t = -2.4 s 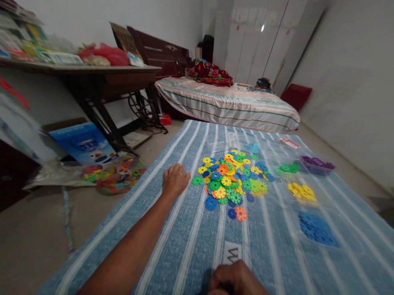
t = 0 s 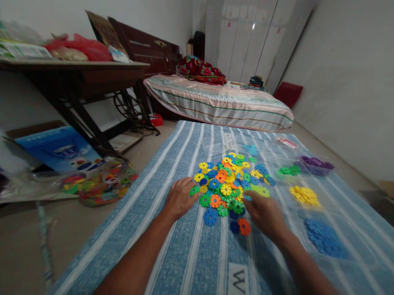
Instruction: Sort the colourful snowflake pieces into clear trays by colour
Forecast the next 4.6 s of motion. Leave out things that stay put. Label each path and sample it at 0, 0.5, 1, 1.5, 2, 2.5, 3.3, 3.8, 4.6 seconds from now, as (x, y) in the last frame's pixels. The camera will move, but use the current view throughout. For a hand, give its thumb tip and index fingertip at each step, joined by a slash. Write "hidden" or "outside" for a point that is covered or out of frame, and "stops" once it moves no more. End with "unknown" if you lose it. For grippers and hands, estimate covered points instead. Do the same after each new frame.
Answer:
green snowflake piece: hidden hidden hidden (233, 203) (233, 203) (237, 205) (288, 169) hidden hidden
green snowflake piece: hidden hidden hidden hidden hidden hidden (232, 203) (231, 200) (279, 170)
right hand: (246, 199)/(243, 195) (216, 207)/(215, 199) (207, 204)/(203, 201) (236, 185)/(234, 189) (236, 193)/(234, 192) (238, 212)/(240, 208) (286, 171)/(287, 170) (229, 206)/(233, 205) (277, 171)/(277, 169)

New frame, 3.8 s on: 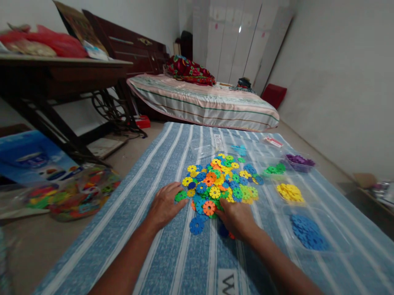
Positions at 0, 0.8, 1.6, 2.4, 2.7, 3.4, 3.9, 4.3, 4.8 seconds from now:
orange snowflake piece: (209, 208) (209, 208) (206, 206) (253, 160) (268, 145) (261, 151) stops
orange snowflake piece: hidden hidden hidden (214, 207) (214, 207) (214, 207) (216, 203) (240, 180) (267, 153)
green snowflake piece: (220, 204) (266, 171) hidden hidden hidden hidden hidden hidden hidden
right hand: (218, 211)/(222, 209) (263, 172)/(264, 170) (210, 213)/(210, 212) (238, 187)/(239, 193) (267, 151)/(269, 148) (221, 216)/(222, 213) (220, 208)/(219, 212) (258, 159)/(260, 162) (234, 218)/(237, 219)

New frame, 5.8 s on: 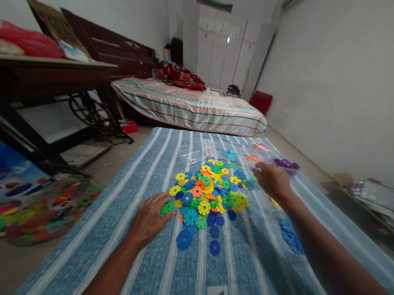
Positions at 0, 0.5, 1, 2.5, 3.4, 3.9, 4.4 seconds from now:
orange snowflake piece: hidden hidden hidden hidden hidden (213, 213) (218, 202)
right hand: (255, 168)/(256, 166) (224, 207)/(223, 204) (215, 199)/(215, 198) (223, 195)/(224, 200) (219, 205)/(220, 209) (214, 216)/(217, 214) (218, 210)/(219, 211)

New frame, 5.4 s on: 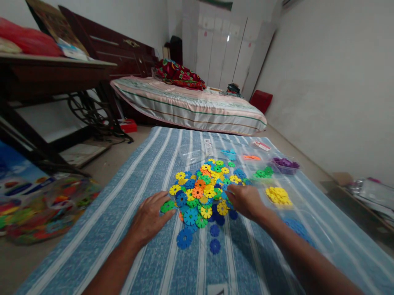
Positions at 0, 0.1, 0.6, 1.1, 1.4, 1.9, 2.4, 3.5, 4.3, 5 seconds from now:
yellow snowflake piece: (206, 211) (206, 211) (206, 211) (208, 210) (205, 206) (228, 200) hidden hidden hidden hidden
green snowflake piece: (201, 221) (201, 221) (201, 221) (201, 221) (201, 221) (201, 221) (201, 221) (201, 221) (201, 222) (209, 216)
right hand: (229, 191)/(231, 195) (220, 205)/(223, 209) (210, 219)/(212, 216) (208, 215)/(212, 213) (210, 213)/(212, 216) (237, 201)/(238, 208) (235, 206)/(235, 207) (245, 184)/(246, 188) (201, 229)/(206, 223) (215, 218)/(216, 222)

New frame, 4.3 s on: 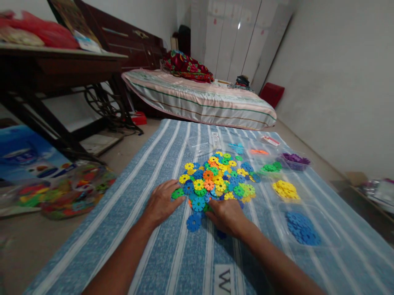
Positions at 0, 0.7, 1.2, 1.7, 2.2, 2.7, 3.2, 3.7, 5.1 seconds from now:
green snowflake piece: (208, 208) (216, 203) hidden hidden hidden hidden hidden hidden hidden
blue snowflake piece: hidden hidden hidden hidden (212, 195) (212, 193) (215, 192) (212, 200) (220, 206)
right hand: (208, 215)/(212, 210) (221, 206)/(221, 209) (254, 172)/(254, 174) (208, 207)/(209, 201) (213, 200)/(214, 193) (214, 198)/(214, 192) (218, 195)/(220, 199) (216, 204)/(216, 197) (224, 206)/(226, 214)

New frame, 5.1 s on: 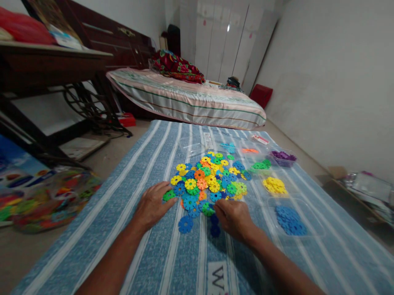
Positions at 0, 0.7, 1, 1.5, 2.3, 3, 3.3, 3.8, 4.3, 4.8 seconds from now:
blue snowflake piece: (212, 206) (257, 195) (274, 213) (274, 213) hidden hidden hidden hidden hidden hidden
blue snowflake piece: hidden hidden hidden hidden hidden (196, 213) (196, 213) (199, 212) (227, 212) (284, 219)
right hand: (217, 206)/(219, 214) (261, 194)/(261, 201) (271, 202)/(277, 209) (209, 210)/(212, 208) (209, 203)/(209, 205) (244, 210)/(246, 214) (200, 218)/(202, 213) (198, 217)/(201, 208) (227, 212)/(236, 220) (281, 215)/(283, 219)

